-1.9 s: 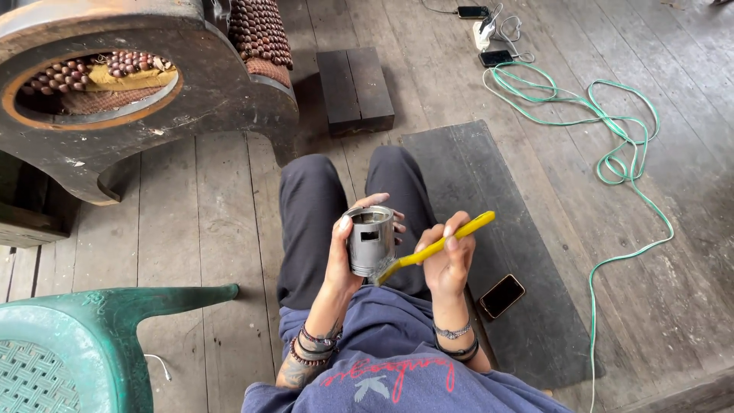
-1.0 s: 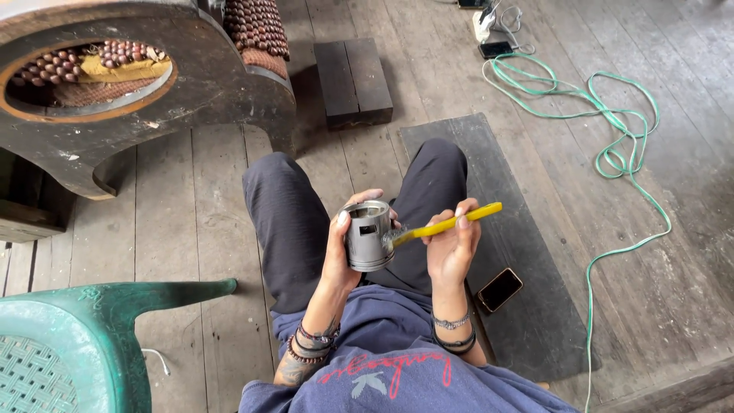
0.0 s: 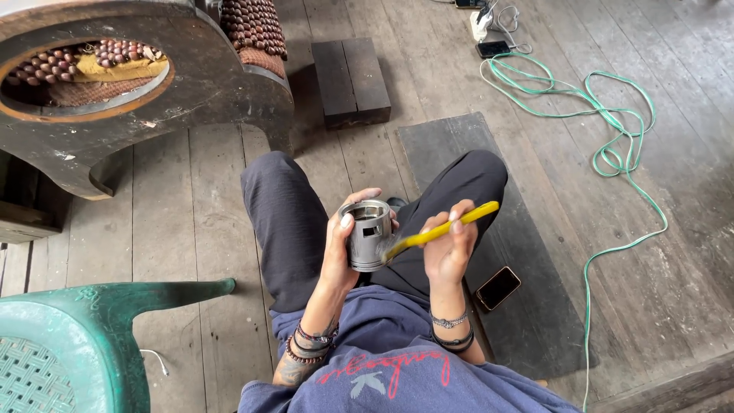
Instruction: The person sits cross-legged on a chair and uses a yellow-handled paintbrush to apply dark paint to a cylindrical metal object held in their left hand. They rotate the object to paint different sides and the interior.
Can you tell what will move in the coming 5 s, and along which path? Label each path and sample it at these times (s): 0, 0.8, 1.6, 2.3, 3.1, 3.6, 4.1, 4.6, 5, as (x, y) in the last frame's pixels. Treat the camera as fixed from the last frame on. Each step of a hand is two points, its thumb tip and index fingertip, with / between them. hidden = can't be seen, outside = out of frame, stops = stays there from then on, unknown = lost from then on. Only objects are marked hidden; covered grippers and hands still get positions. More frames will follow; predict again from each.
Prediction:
yellow-handled brush: (439, 231) (442, 231) (432, 240) (434, 242) (451, 219) (437, 235) (438, 236) (442, 228) (448, 229)
left hand: (347, 218)/(379, 191) (351, 217)/(383, 192) (348, 215)/(384, 191) (353, 218)/(387, 195) (353, 217)/(386, 193) (352, 216)/(383, 191) (353, 219)/(381, 192) (351, 216)/(379, 192) (363, 217)/(390, 193)

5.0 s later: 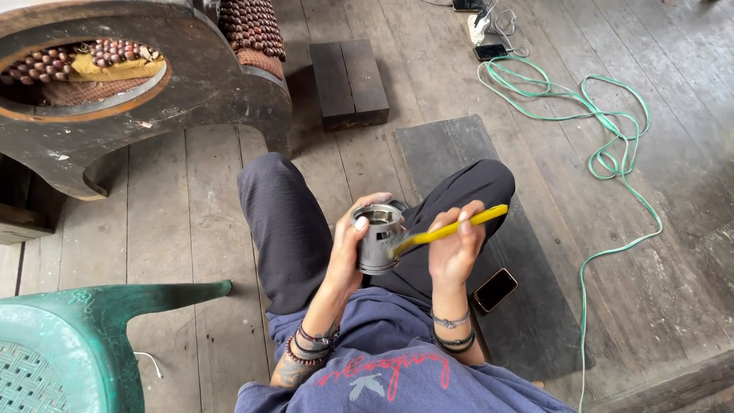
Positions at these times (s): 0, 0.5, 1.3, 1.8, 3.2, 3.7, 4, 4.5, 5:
yellow-handled brush: (447, 231) (448, 230) (431, 241) (444, 227) (437, 231) (445, 228) (458, 220) (451, 222) (447, 227)
right hand: (467, 222)/(467, 220) (467, 222)/(466, 220) (447, 229)/(446, 227) (462, 217)/(460, 216) (455, 219)/(453, 219) (463, 218)/(461, 218) (479, 212)/(477, 211) (472, 212)/(470, 213) (465, 216)/(463, 216)

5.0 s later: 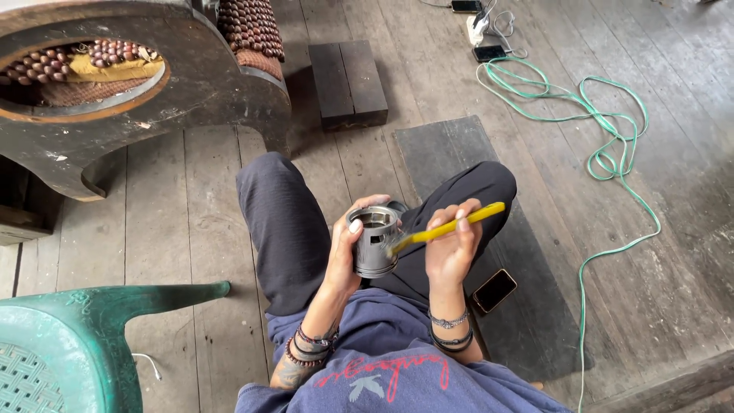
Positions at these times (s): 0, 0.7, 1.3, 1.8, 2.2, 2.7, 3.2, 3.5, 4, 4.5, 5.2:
silver metal piston: (375, 242) (374, 241) (374, 242) (375, 244) (373, 244) (372, 244) (372, 244) (371, 245) (369, 242) (367, 241) (371, 227)
yellow-handled brush: (446, 228) (447, 226) (442, 235) (448, 225) (449, 228) (446, 226) (444, 225) (440, 231) (439, 232) (439, 231) (430, 237)
left hand: (356, 221)/(387, 196) (358, 222)/(388, 196) (358, 224)/(388, 199) (359, 225)/(388, 198) (357, 227)/(387, 200) (354, 227)/(385, 198) (356, 227)/(385, 198) (359, 231)/(386, 199) (355, 227)/(382, 197) (347, 225)/(378, 194) (355, 222)/(359, 180)
right hand: (464, 218)/(462, 218) (469, 220)/(463, 217) (462, 227)/(457, 225) (470, 218)/(467, 212) (468, 220)/(466, 216) (464, 217)/(460, 215) (457, 216)/(455, 215) (455, 220)/(452, 219) (454, 220)/(451, 221) (459, 221)/(455, 219) (451, 226)/(447, 224)

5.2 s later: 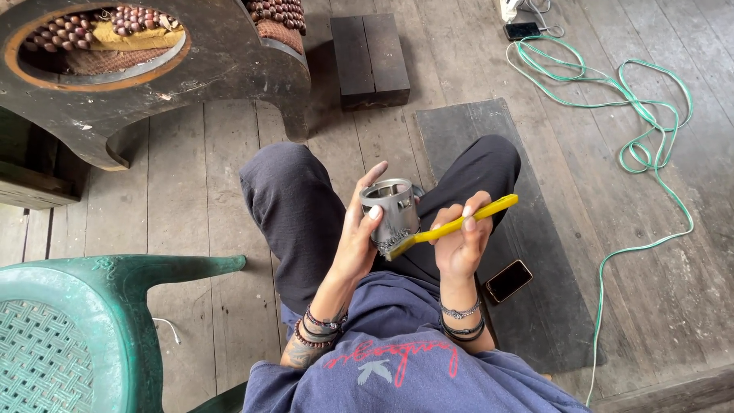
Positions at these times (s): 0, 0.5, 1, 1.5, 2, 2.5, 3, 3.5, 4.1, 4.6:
silver metal piston: (391, 213) (391, 214) (394, 216) (389, 221) (408, 161) (402, 8) (386, 14) (388, 13) (390, 16) (410, 24)
yellow-handled brush: (451, 227) (473, 216) (466, 229) (467, 229) (501, 158) outside outside (460, 5) (430, 16) (468, 16)
left hand: (376, 208)/(381, 164) (389, 217)/(381, 162) (399, 229)/(388, 170) (389, 224)/(394, 177) (377, 132)/(416, 109) outside outside outside outside outside
right hand: (473, 217)/(469, 215) (496, 212)/(493, 206) (486, 224)/(486, 218) (487, 223)/(484, 218) (525, 154)/(523, 151) outside outside outside (445, 2)/(445, 11) (488, 3)/(484, 8)

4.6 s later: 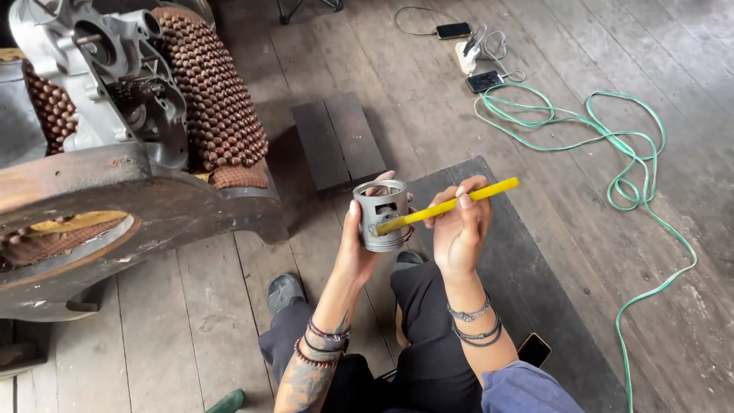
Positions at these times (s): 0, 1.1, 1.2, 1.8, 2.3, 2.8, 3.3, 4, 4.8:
silver metal piston: (383, 215) (357, 214) (356, 211) (364, 213) (361, 213) (360, 214) (360, 215) stops
yellow-handled brush: (446, 206) (426, 219) (415, 225) (431, 217) (451, 212) (435, 219) (436, 226) (444, 220) (439, 209)
left hand: (351, 202)/(388, 173) (320, 199)/(363, 170) (320, 198)/(360, 169) (336, 199)/(368, 170) (328, 199)/(366, 171) (328, 201)/(367, 173) stops
right hand: (467, 197)/(463, 195) (441, 213)/(440, 210) (426, 218)/(426, 215) (446, 210)/(445, 209) (467, 208)/(466, 205) (449, 213)/(448, 212) (445, 220)/(446, 216) (458, 214)/(458, 211) (461, 201)/(458, 200)

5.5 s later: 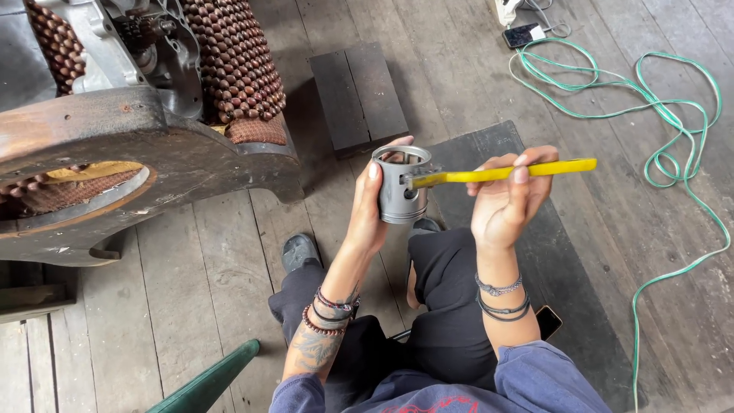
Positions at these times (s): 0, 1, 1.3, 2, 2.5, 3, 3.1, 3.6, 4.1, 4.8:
silver metal piston: (401, 185) (392, 185) (388, 178) (348, 190) (364, 190) (360, 185) (363, 184) (359, 182) (365, 180) (369, 180)
yellow-handled brush: (502, 173) (552, 154) (497, 151) (419, 182) (426, 169) (402, 186) (413, 169) (429, 171) stops
left hand: (374, 163)/(406, 137) (363, 165)/(411, 142) (360, 164)/(389, 132) (299, 169)/(357, 146) (347, 164)/(357, 153) (348, 172)/(369, 141) (349, 168)/(371, 141) (345, 169)/(370, 139) (353, 168)/(372, 136) (360, 166)/(376, 134)
right hand: (530, 169)/(525, 167) (549, 153)/(552, 143) (504, 178)/(499, 166) (402, 183)/(425, 185) (394, 189)/(428, 170) (371, 216)/(403, 186) (380, 193)/(412, 171) (394, 193)/(427, 174) (395, 192)/(425, 171) (392, 199)/(424, 178)

